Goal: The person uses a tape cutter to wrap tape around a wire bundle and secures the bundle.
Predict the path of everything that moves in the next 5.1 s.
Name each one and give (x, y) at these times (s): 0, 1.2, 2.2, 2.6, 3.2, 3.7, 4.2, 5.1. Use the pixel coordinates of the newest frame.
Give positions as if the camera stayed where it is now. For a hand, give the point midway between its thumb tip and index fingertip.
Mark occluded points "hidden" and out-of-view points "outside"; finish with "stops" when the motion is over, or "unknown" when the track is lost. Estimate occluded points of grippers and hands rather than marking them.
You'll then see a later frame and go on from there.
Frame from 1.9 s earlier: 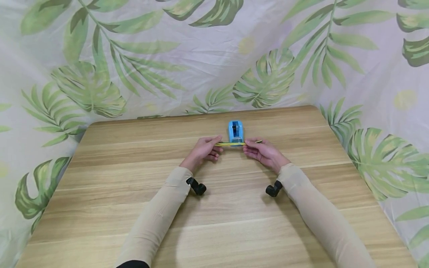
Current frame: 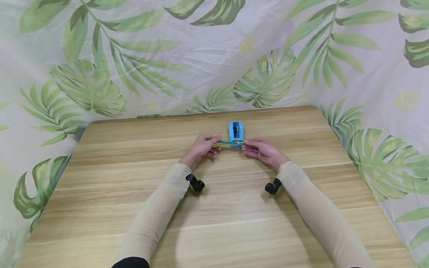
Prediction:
left hand: (214, 138) (215, 142) (215, 143) (219, 136) (227, 132) (226, 130) unknown

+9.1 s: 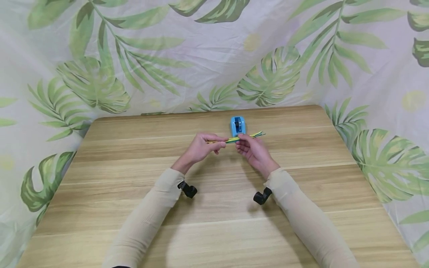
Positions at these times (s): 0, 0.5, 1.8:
green and yellow wire bundle: (235, 138) (235, 139) (199, 134)
left hand: (219, 142) (215, 138) (189, 138)

